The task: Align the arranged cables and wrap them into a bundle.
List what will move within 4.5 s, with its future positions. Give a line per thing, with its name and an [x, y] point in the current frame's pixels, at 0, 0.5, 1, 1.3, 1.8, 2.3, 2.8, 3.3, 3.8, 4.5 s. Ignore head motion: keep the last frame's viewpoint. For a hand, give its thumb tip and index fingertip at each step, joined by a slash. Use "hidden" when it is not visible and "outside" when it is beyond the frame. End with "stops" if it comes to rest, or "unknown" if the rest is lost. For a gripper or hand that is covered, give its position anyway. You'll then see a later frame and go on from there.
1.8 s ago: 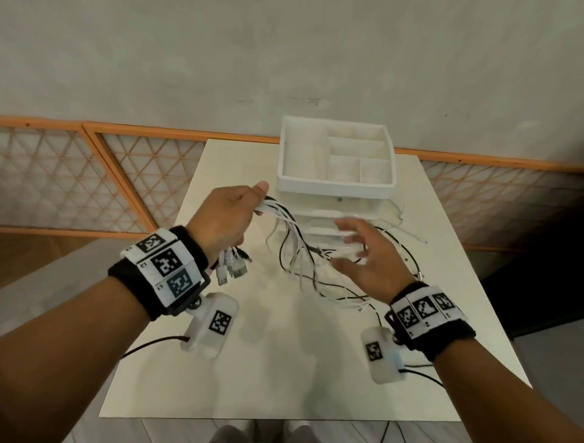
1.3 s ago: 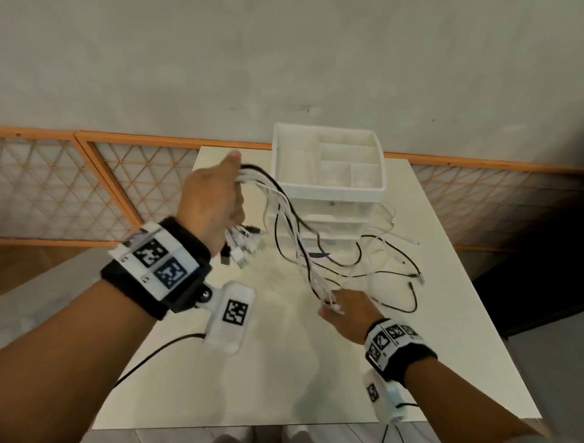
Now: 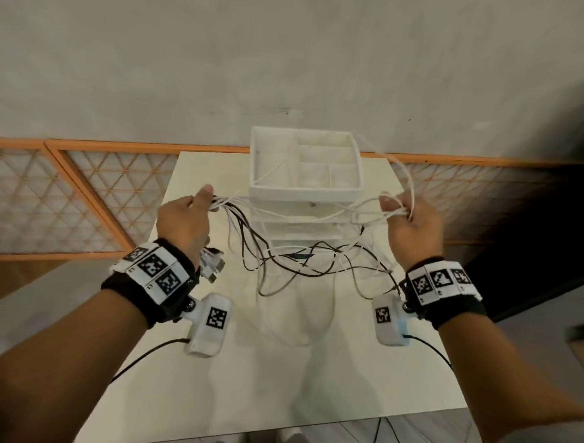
bunch of black and white cables: [287, 251] [263, 231] [258, 226] [270, 234] [274, 205] [273, 197] [286, 242] [294, 205] [304, 201] [274, 247]
left hand: [207, 181]/[217, 208] [189, 142]/[191, 180] [181, 140]/[185, 173] [232, 156]/[232, 188] [198, 119]/[186, 152] [179, 113]/[182, 146] [250, 178]/[252, 211] [221, 121]/[225, 152] [236, 120]/[247, 147] [216, 192]/[209, 215]
right hand: [386, 199]/[385, 216] [379, 249]/[379, 262] [376, 284]/[390, 250] [326, 243]/[333, 199] [332, 284]/[340, 290] [401, 251]/[402, 236] [423, 171]/[414, 182] [421, 151]/[421, 153] [465, 92]/[457, 81] [385, 324]/[368, 291]

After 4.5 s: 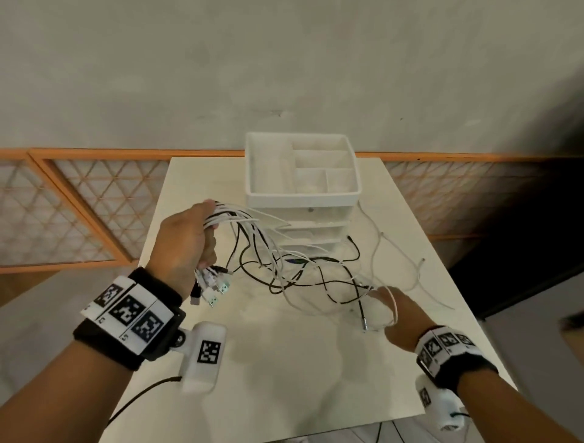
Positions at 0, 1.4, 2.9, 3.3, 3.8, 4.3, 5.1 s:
bunch of black and white cables: [274, 256] [265, 243] [275, 264] [280, 276] [281, 277] [283, 284] [288, 278]
left hand: [213, 204]/[207, 229] [180, 201]/[194, 211] [196, 223]/[207, 236] [235, 236]/[228, 267] [239, 244]/[238, 269] [219, 238]/[203, 266] [226, 246]/[210, 272]
right hand: [387, 327]/[368, 294] [356, 268]/[355, 278] [396, 224]/[400, 218] [333, 252]/[326, 223] [324, 268]/[331, 283] [391, 208]/[395, 220] [370, 183]/[380, 181]

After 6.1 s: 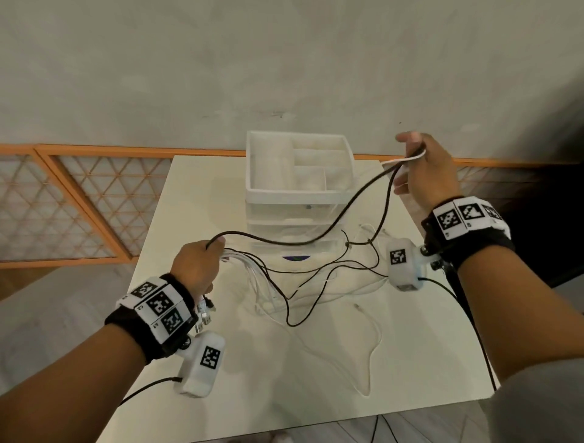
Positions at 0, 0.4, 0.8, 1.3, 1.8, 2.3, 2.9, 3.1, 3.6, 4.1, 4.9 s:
bunch of black and white cables: [287, 269] [285, 266] [285, 273] [276, 243] [267, 242] [265, 235] [278, 198] [283, 199] [286, 226] [287, 227] [291, 260]
left hand: [218, 235]/[213, 259] [210, 237]/[210, 261] [229, 241]/[219, 257] [274, 220]/[264, 249] [193, 194]/[172, 233] [249, 216]/[238, 225] [198, 132]/[196, 147] [213, 140]/[203, 156] [236, 157]/[233, 178] [221, 165]/[220, 187] [261, 243]/[246, 269]
right hand: [415, 133]/[393, 142] [407, 135]/[396, 138] [368, 229]/[360, 216] [258, 251]/[252, 218] [350, 294]/[358, 266] [266, 260]/[270, 258] [379, 255]/[384, 253] [399, 215]/[392, 198] [411, 243]/[408, 245] [404, 297]/[384, 266] [307, 297]/[312, 238]

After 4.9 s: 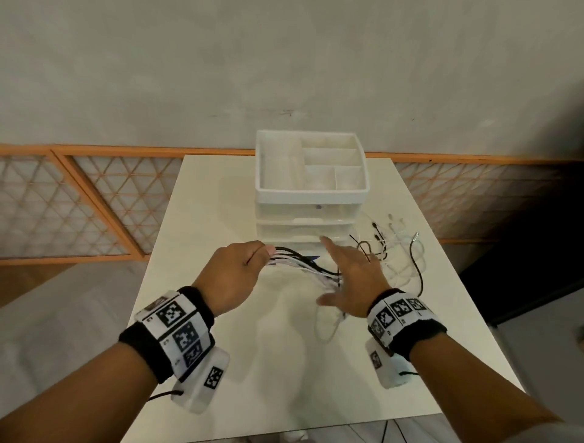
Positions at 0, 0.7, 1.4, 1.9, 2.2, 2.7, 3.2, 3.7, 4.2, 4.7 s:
bunch of black and white cables: [301, 261] [290, 222] [274, 251] [289, 261] [296, 258] [319, 249] [289, 230] [301, 245] [273, 186] [261, 182]
left hand: [270, 244]/[255, 270] [247, 214]/[257, 236] [288, 226]/[285, 240] [305, 271]/[306, 264] [315, 264]/[310, 266] [337, 240]/[333, 254] [323, 204]/[297, 236] [320, 269]/[302, 264] [277, 192]/[266, 209] [268, 181]/[256, 201]
right hand: [317, 299]/[322, 238] [317, 236]/[306, 250] [302, 262]/[284, 242] [295, 239]/[282, 232] [300, 232]/[309, 240] [323, 212]/[315, 212] [329, 274]/[348, 286] [319, 235]/[330, 235] [354, 250]/[360, 252] [349, 246]/[354, 214]

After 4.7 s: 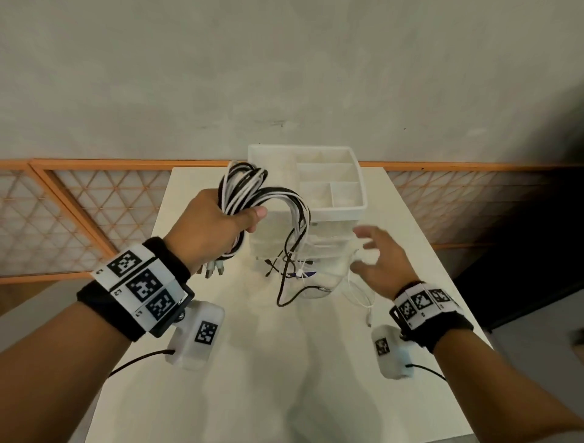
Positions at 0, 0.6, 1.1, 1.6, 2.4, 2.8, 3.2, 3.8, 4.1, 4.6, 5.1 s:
bunch of black and white cables: [255, 206] [249, 190] [236, 181] [246, 185] [232, 171] [249, 196] [272, 207] [253, 216] [271, 225] [263, 229] [255, 219]
left hand: [262, 204]/[250, 226] [258, 186]/[250, 210] [245, 172]/[244, 188] [258, 176]/[258, 193] [248, 155]/[246, 173] [253, 187]/[251, 208] [288, 207]/[277, 225] [254, 214]/[242, 241] [283, 211]/[278, 246] [282, 207]/[283, 226] [270, 205]/[274, 205]
right hand: [348, 266]/[352, 232] [322, 273]/[316, 280] [369, 253]/[362, 258] [389, 267]/[392, 230] [339, 263]/[346, 273] [379, 251]/[373, 248] [331, 241]/[353, 178] [322, 234]/[309, 245] [319, 206]/[302, 207] [262, 281]/[280, 228] [302, 284]/[291, 291]

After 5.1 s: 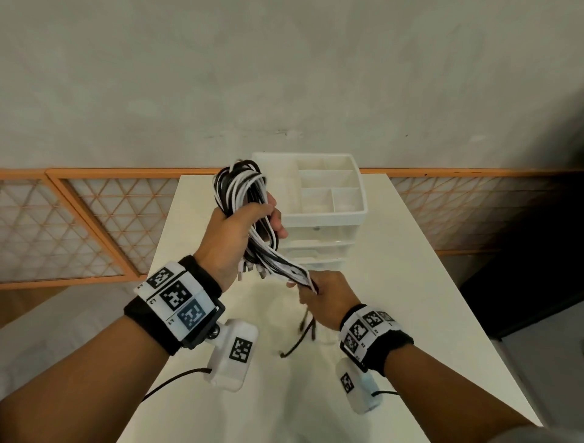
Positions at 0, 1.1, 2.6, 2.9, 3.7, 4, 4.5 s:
bunch of black and white cables: [257, 224] [298, 240] [291, 239] [276, 239] [289, 230] [281, 228] [276, 225]
left hand: [272, 210]/[276, 209] [309, 254]/[300, 253] [282, 255]/[289, 242] [267, 254]/[273, 241] [291, 238]/[286, 227] [281, 233]/[276, 229] [291, 221]/[277, 221]
right hand: [303, 287]/[293, 294] [317, 239]/[317, 248] [300, 268]/[297, 250] [305, 272]/[305, 263] [306, 249]/[303, 248] [321, 229]/[303, 251] [307, 238]/[295, 251]

